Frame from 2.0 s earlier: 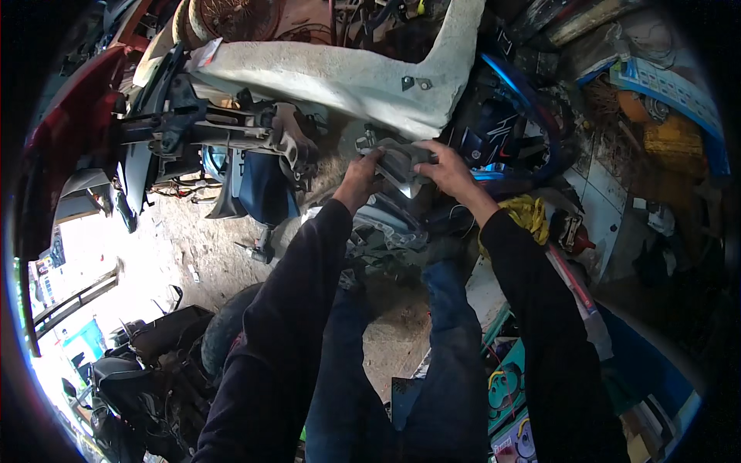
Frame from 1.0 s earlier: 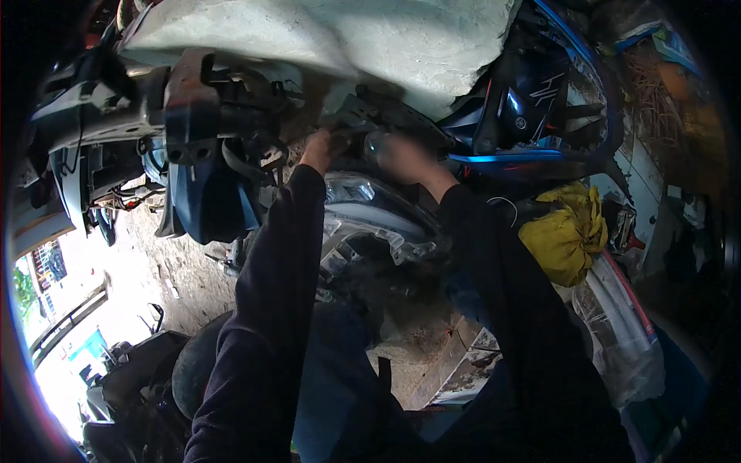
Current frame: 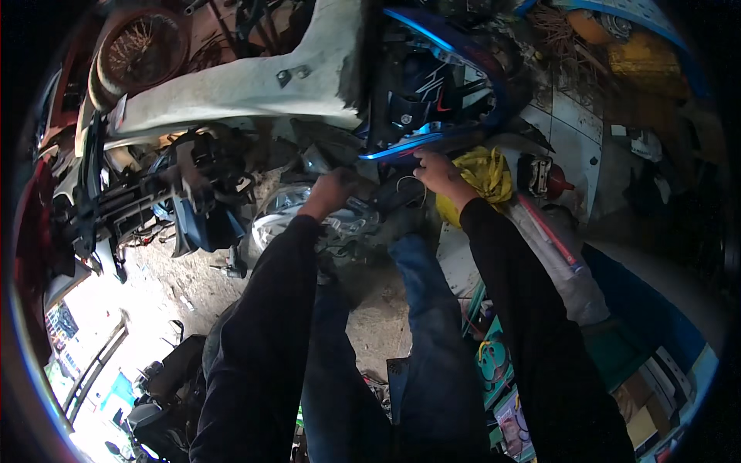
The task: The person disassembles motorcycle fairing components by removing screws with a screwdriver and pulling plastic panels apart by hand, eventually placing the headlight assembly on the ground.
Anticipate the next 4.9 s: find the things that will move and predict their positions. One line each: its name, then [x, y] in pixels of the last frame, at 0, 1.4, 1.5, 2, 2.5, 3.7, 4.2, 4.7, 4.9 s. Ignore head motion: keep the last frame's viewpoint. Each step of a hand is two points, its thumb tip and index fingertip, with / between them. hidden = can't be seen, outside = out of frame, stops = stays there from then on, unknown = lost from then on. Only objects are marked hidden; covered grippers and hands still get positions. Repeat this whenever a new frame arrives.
blue motorcycle fairing: [480, 87] [478, 79] [474, 81] [470, 83] [461, 93] [443, 114] [450, 101] [463, 102] [463, 102]
black U-shaped plastic trim: hidden [518, 55] [518, 55] [518, 55] [520, 59] [572, 59] [568, 13] outside outside
left hand: [356, 187]/[348, 174] [381, 115]/[365, 94] [383, 119]/[363, 96] [435, 125]/[429, 102] [498, 83]/[503, 62] [476, 99]/[485, 71] [486, 81]/[487, 51] [363, 25]/[353, 9] [296, 36]/[251, 15]
right hand: [414, 172]/[417, 154] [434, 129]/[443, 122] [432, 130]/[439, 122] [463, 119]/[466, 110] [499, 80]/[509, 72] [572, 67]/[571, 68] [578, 34]/[578, 26] outside outside

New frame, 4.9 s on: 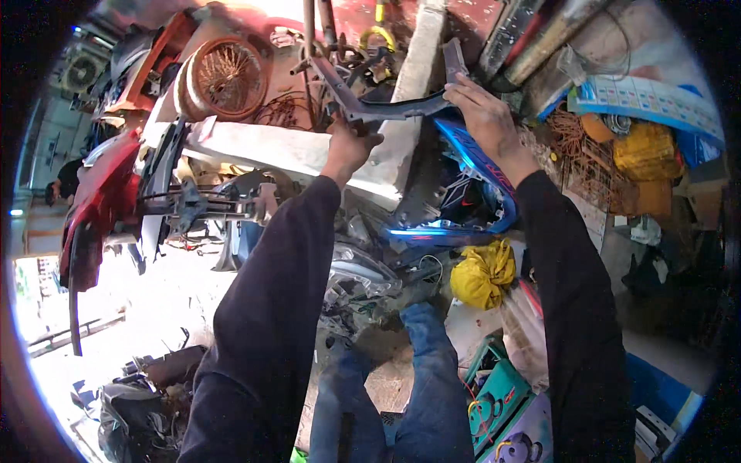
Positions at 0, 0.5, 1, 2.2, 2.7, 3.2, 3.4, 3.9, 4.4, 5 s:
long dark side panel: [411, 272] [411, 272] [411, 272] [404, 285] [408, 296] [380, 295] [380, 296] [400, 222] [407, 165] [402, 128]
left hand: [386, 136]/[357, 106] [367, 129]/[368, 119] [395, 140]/[394, 127] [386, 294]/[389, 281] [391, 317]/[390, 306] [352, 291]/[350, 288] [341, 292]/[341, 294] [374, 256]/[362, 243] [381, 153]/[396, 156] [394, 136]/[398, 134]
right hand: [470, 106]/[455, 95] [423, 83]/[405, 71] [441, 132]/[430, 118] [431, 294]/[430, 286] [424, 292]/[428, 282] [416, 275]/[445, 271] [429, 268]/[466, 264] [409, 211]/[428, 186] [407, 162]/[413, 149] [439, 107]/[413, 115]

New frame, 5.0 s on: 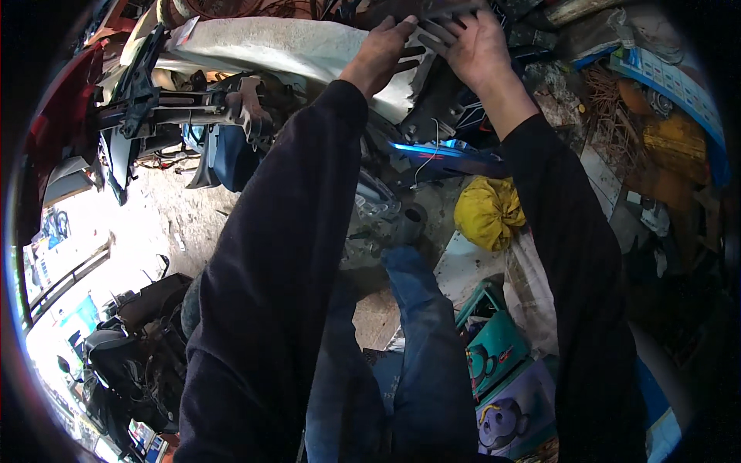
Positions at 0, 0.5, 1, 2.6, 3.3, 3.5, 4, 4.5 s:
left hand: [414, 20]/[418, 22] [405, 83]/[404, 76] [316, 240]/[315, 224] [357, 253]/[357, 239] [308, 273]/[308, 262] [309, 289]/[309, 277] [310, 297]/[310, 284] [300, 263]/[298, 252]
right hand: outside/[442, 1] [437, 46]/[424, 47] [383, 208]/[388, 202] [399, 246]/[403, 230] [351, 252]/[358, 239] [345, 267]/[352, 252] [377, 279]/[385, 267] [319, 266]/[318, 248]

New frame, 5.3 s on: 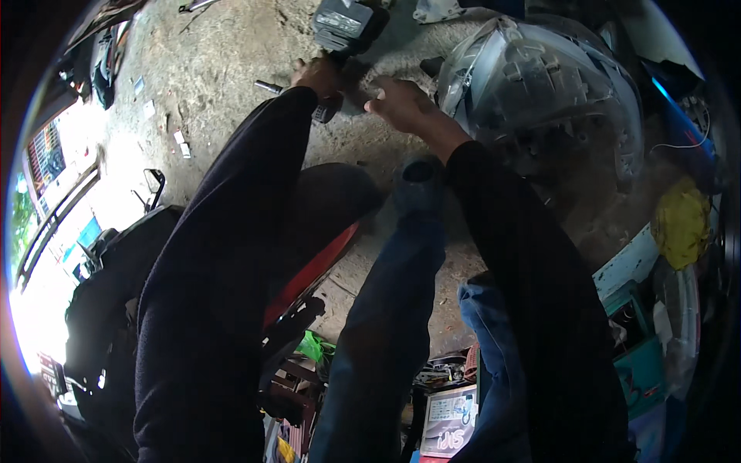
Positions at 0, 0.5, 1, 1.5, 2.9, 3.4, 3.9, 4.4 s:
cordless impact wrench: [333, 60] [321, 74] [416, 227] [577, 318] [585, 251] stops
clear headlight assembly: [538, 81] [538, 81] [538, 81] [538, 81] [493, 86] [568, 63] [527, 51] [521, 47]
left hand: [338, 82]/[333, 69] [307, 99]/[309, 80] [391, 257]/[447, 201] [564, 301]/[568, 294] [452, 202]/[499, 186] [477, 215]/[502, 185] [501, 186]/[516, 167] [507, 173]/[517, 162]
right hand: [366, 108]/[376, 84] [359, 117]/[365, 83] [423, 243]/[455, 166] [550, 312]/[574, 290] [519, 199]/[530, 187] [491, 179]/[492, 166] [531, 131]/[527, 116] [581, 140]/[579, 122]

